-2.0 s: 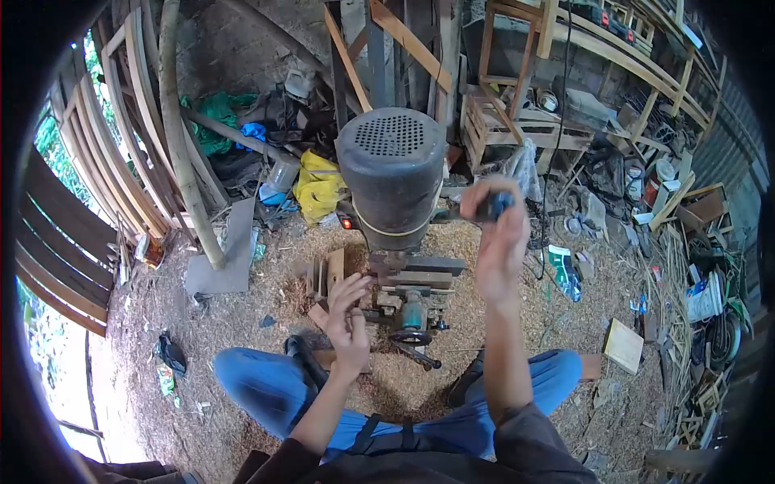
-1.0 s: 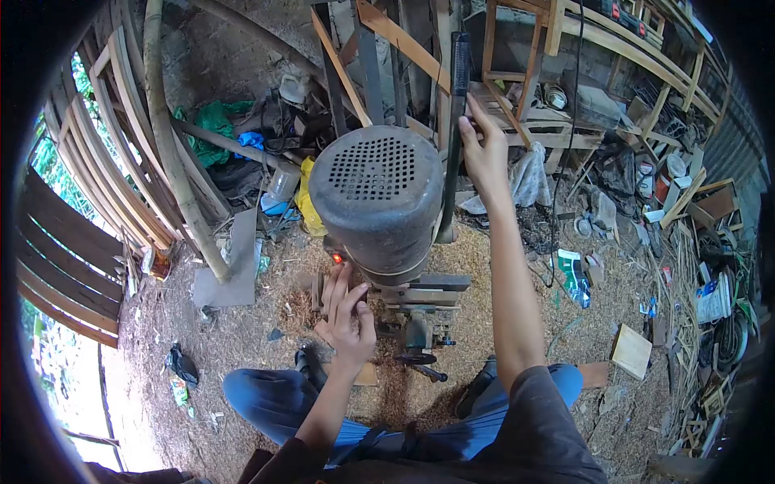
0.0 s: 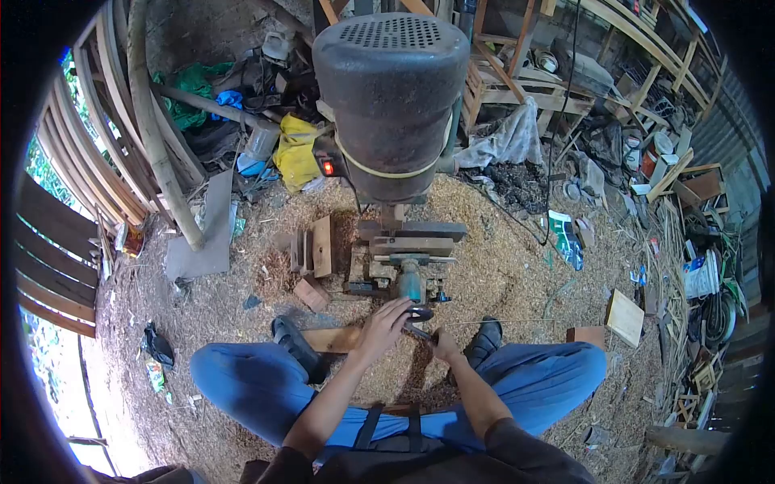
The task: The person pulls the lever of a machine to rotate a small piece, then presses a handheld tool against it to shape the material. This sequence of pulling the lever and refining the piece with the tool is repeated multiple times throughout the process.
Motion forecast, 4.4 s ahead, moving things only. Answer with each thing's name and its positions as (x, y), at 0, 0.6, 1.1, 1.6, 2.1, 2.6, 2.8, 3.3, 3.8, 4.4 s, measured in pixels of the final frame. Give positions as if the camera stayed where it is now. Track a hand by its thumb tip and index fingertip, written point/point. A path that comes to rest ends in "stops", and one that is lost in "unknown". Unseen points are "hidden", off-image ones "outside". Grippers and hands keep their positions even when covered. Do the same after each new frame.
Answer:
long green lever with black grip: (465, 27) (465, 27) (465, 27) (465, 27) (465, 27) (512, 12) (525, 18) (516, 201) (486, 250) (474, 253)
left hand: (407, 317)/(409, 302) (395, 316)/(401, 304) (398, 317)/(405, 305) (400, 317)/(405, 303) (445, 211)/(449, 158) (417, 207)/(417, 159) (402, 211)/(401, 158) (382, 268)/(385, 231) (405, 300)/(416, 275) (466, 326)/(487, 295)
right hand: (430, 343)/(433, 336) (430, 341)/(431, 338) (431, 342)/(431, 337) (432, 335)/(433, 330) (493, 53)/(494, 49) outside outside (502, 257)/(504, 284) (487, 345)/(480, 349) (495, 361)/(474, 365)

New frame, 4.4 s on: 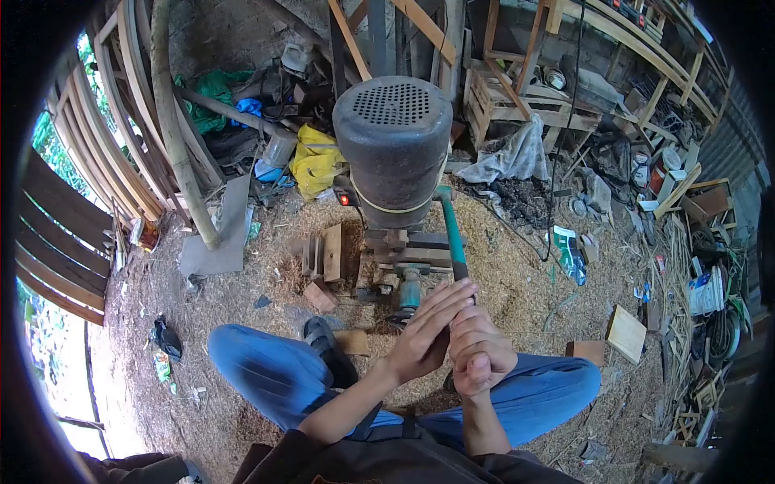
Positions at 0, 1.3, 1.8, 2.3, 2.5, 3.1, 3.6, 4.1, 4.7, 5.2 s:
long green lever with black grip: (459, 260) (455, 265) (455, 269) (454, 273) (455, 273) (474, 231) (476, 72) (449, 37) stops
left hand: (453, 327)/(471, 298) (466, 341)/(463, 315) (464, 342)/(458, 320) (464, 345)/(456, 323) (462, 346)/(456, 324) (415, 324)/(427, 301) (354, 271)/(365, 247) (365, 252)/(370, 227) (359, 247)/(350, 208) (362, 232)/(348, 192)
right hand: (470, 354)/(455, 359) (463, 368)/(450, 369) (459, 372)/(448, 372) (461, 375)/(447, 375) (462, 377)/(447, 377) (483, 295)/(474, 294) (486, 84)/(499, 47) (488, 96)/(477, 86) (478, 271)/(469, 266) (437, 328)/(438, 321)

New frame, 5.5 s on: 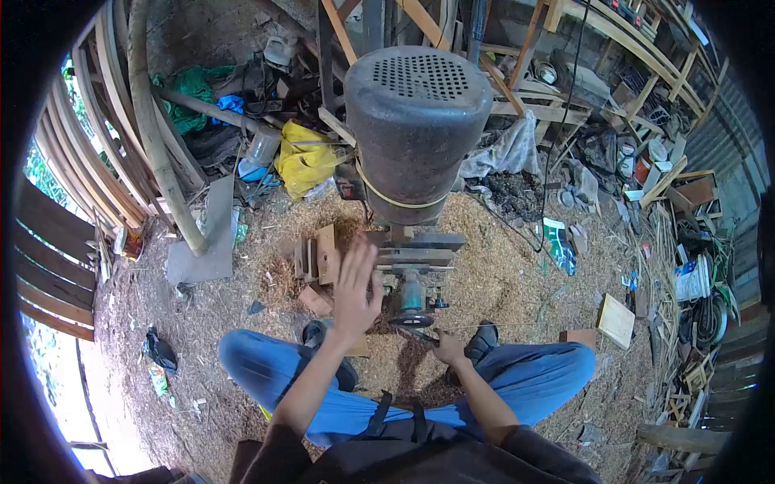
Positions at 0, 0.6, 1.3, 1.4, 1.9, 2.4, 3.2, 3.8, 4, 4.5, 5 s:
left hand: (374, 274)/(365, 241) (407, 322)/(415, 310) stops
right hand: (432, 342)/(436, 331) (437, 342)/(436, 339) stops

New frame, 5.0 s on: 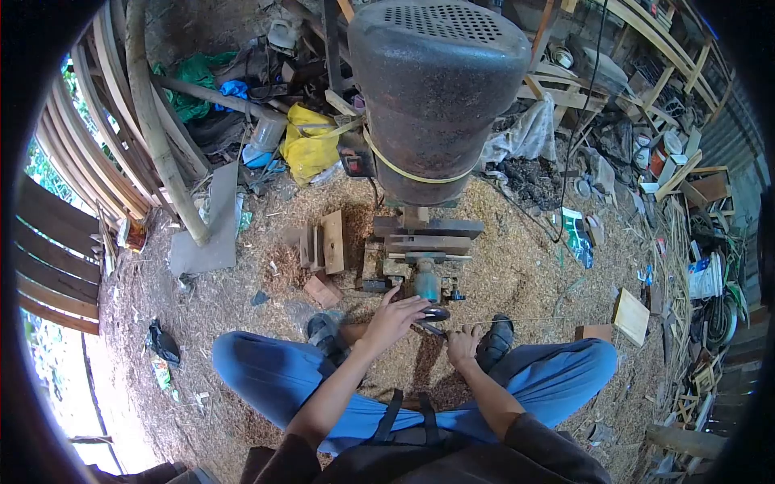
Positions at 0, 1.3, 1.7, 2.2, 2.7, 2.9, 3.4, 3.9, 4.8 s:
long green lever with black grip: hidden (521, 16) (521, 16) (521, 16) (521, 16) (521, 16) (513, 25) outside hidden
left hand: (417, 316)/(427, 304) (416, 315)/(429, 303) (416, 315)/(429, 303) (418, 315)/(428, 304) (366, 192)/(353, 156) (348, 177)/(347, 142) (337, 177)/(349, 156) (346, 173)/(347, 149) (352, 185)/(353, 170)
right hand: (451, 339)/(450, 338) (449, 339)/(449, 337) (449, 340)/(449, 336) (450, 339)/(451, 337) (493, 203)/(501, 183) (506, 125)/(513, 110) outside outside (626, 179)/(588, 226)

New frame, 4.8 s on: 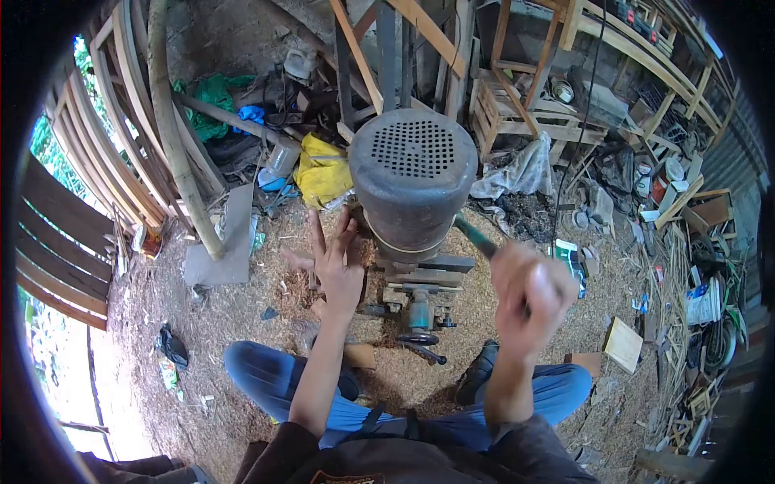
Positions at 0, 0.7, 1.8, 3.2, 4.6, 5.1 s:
long green lever with black grip: (484, 246) (473, 300) (464, 323) (463, 327) (462, 320) (472, 324)
left hand: (353, 235)/(354, 223) (350, 251)/(352, 222) (467, 363)/(492, 347) (460, 375)/(479, 357) (465, 373)/(476, 358) (447, 364)/(465, 347)
right hand: (534, 267)/(511, 293) (480, 371)/(477, 370) (470, 398)/(459, 395) (460, 406)/(453, 399) (460, 405)/(453, 398) (486, 401)/(469, 381)

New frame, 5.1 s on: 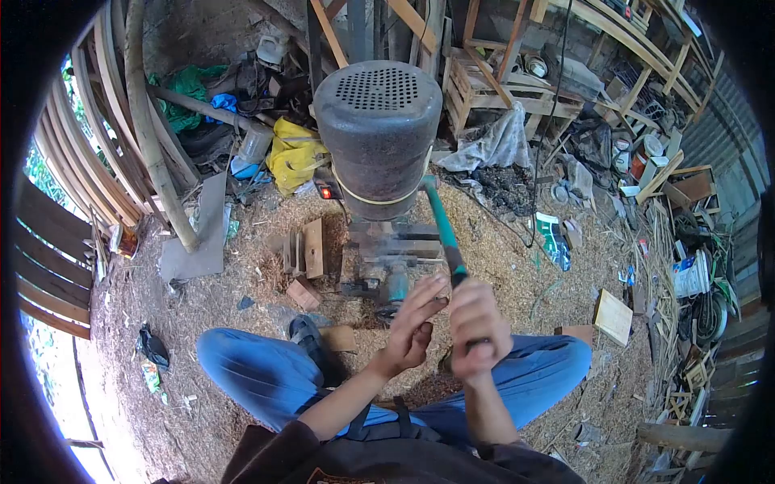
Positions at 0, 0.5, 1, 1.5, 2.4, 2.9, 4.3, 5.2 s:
long green lever with black grip: (452, 252) (475, 88) (445, 34) (445, 34) hidden hidden hidden hidden
left hand: (430, 323)/(448, 301) (337, 259)/(336, 238) (327, 222)/(315, 183) (332, 222)/(320, 181) (388, 314)/(396, 301) stops
right hand: (481, 353)/(457, 334) (504, 72)/(515, 36) (473, 91)/(466, 58) (464, 244)/(460, 230) (416, 342)/(425, 333) stops

